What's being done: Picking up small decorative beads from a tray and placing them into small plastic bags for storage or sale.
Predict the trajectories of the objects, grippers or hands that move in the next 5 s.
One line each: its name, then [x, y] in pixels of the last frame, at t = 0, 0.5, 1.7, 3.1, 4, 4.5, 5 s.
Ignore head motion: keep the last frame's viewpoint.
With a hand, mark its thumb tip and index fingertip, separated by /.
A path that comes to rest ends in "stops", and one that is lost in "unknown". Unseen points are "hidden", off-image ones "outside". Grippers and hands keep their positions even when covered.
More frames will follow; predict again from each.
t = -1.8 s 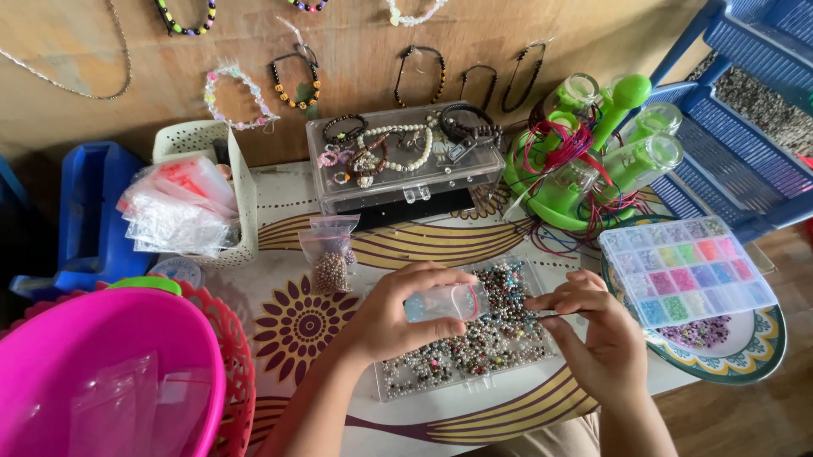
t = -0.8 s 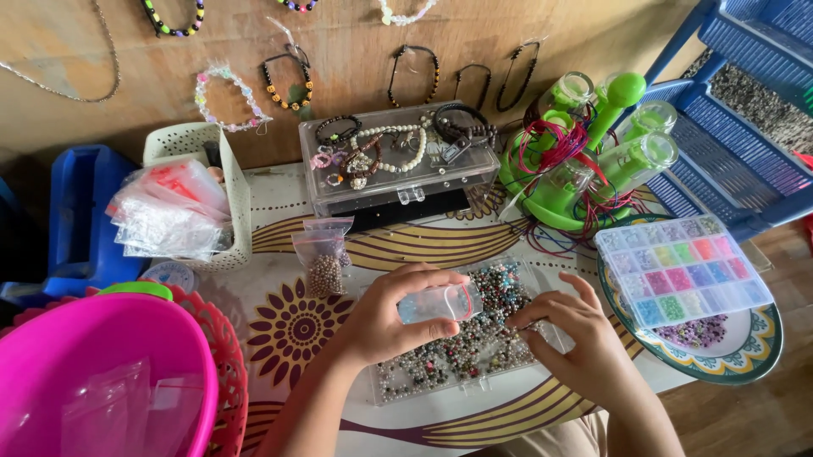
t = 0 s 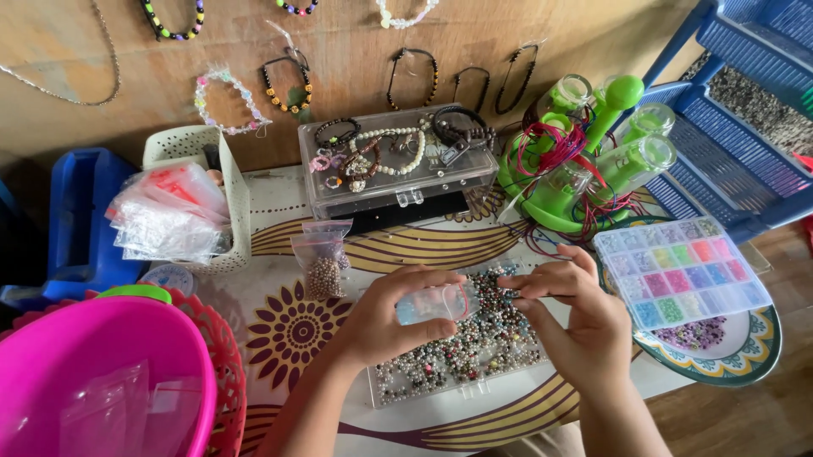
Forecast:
metal tweezers: [521, 293] [517, 313] [505, 309] [513, 292] [521, 299] [550, 312] [538, 302]
right hand: [518, 297]/[528, 300] [506, 323]/[506, 312] [501, 315]/[493, 311] [514, 298]/[521, 300] [524, 303]/[533, 306] [556, 314]/[545, 306] [542, 303]/[535, 302]

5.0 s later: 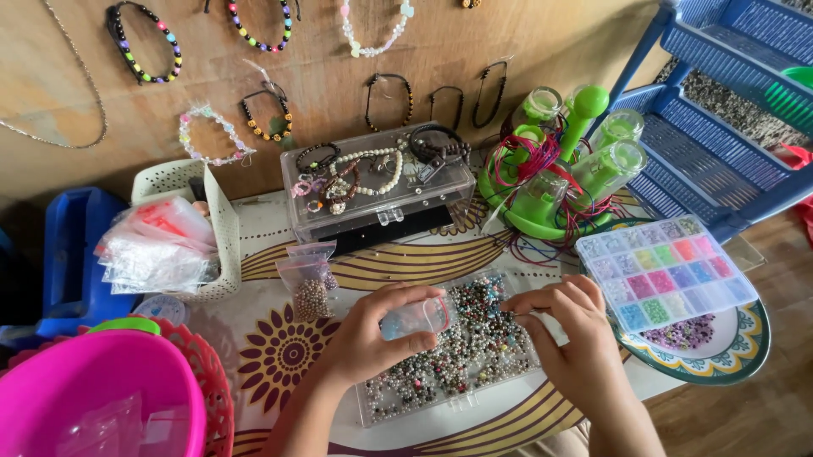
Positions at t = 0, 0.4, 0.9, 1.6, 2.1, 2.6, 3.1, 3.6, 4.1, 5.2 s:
metal tweezers: [518, 312] [517, 302] [501, 290] [493, 328] [512, 331] [518, 346] [511, 300] [533, 340] [484, 314] [485, 303]
left hand: [433, 342]/[439, 295] [435, 342]/[439, 292] [426, 328]/[432, 279] [425, 326]/[432, 277] [426, 328]/[432, 281] [426, 327]/[432, 281] [434, 342]/[441, 294] stops
right hand: [522, 313]/[515, 313] [523, 302]/[512, 301] [512, 293]/[495, 285] [518, 329]/[489, 325] [517, 334]/[505, 330] [528, 345]/[511, 345] [543, 309]/[538, 314] [543, 338]/[532, 340] [513, 320]/[511, 332] [511, 313]/[512, 324]

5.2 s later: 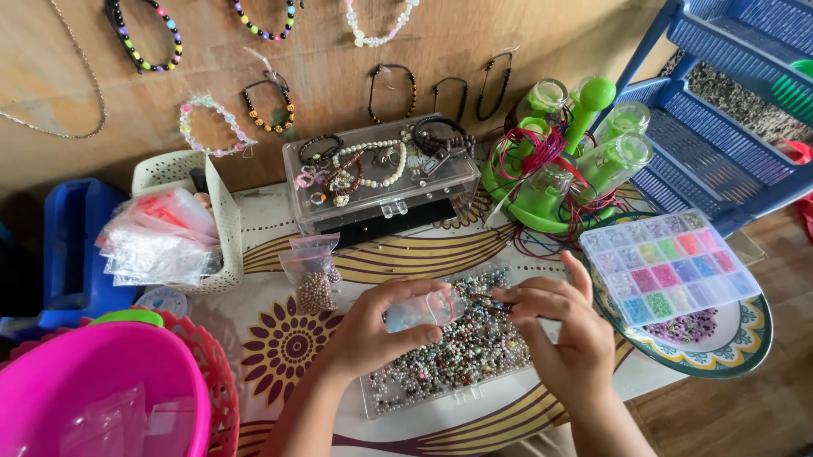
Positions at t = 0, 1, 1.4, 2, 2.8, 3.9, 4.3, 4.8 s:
small clear zip bag with light blue beads: [426, 311] [418, 301] [407, 281] [404, 280] [406, 284] [425, 320] [394, 280] [405, 284]
metal tweezers: [490, 297] [479, 296] [451, 291] [444, 321] [447, 319] [472, 289] [437, 311] [436, 327]
left hand: [439, 334]/[445, 289] [433, 321]/[438, 277] [421, 301]/[426, 256] [414, 300]/[419, 253] [417, 304]/[422, 255] [439, 348]/[447, 289] [395, 298]/[413, 255] [406, 306]/[421, 259]
right hand: [516, 308]/[518, 318] [512, 298]/[515, 309] [464, 293]/[454, 291] [441, 324]/[436, 328] [450, 324]/[444, 328] [490, 281]/[500, 278] [439, 315]/[436, 305] [435, 331]/[429, 327]

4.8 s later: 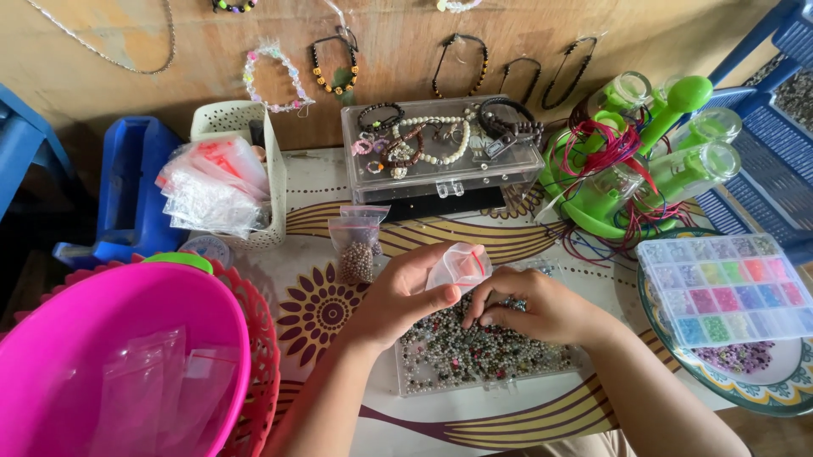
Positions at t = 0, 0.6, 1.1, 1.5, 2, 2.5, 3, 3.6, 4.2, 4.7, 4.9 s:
small clear zip bag with light blue beads: [459, 269] [462, 273] [462, 272] [472, 295] [453, 273] [462, 280] [464, 282] [473, 291] [460, 274] [478, 303] [475, 293]
metal tweezers: [478, 317] [480, 317] [509, 312] [536, 269] [491, 311] [507, 305] [496, 302] [535, 259] [497, 299] [515, 282] [544, 260]
left hand: [460, 292]/[477, 246] [466, 297]/[479, 242] [469, 299]/[482, 246] [478, 321]/[495, 268] [452, 293]/[475, 248] [462, 304]/[483, 256] [466, 310]/[486, 257] [479, 324]/[496, 273] [461, 294]/[478, 249] [490, 329]/[500, 274] [483, 322]/[496, 268]
right hand: [476, 321]/[471, 316] [481, 325]/[472, 318] [507, 318]/[509, 319] [554, 257]/[559, 246] [490, 315]/[482, 311] [506, 310]/[500, 303] [493, 312]/[481, 300] [549, 250]/[553, 236] [494, 304]/[487, 301] [532, 271]/[539, 262] [546, 260]/[539, 245]

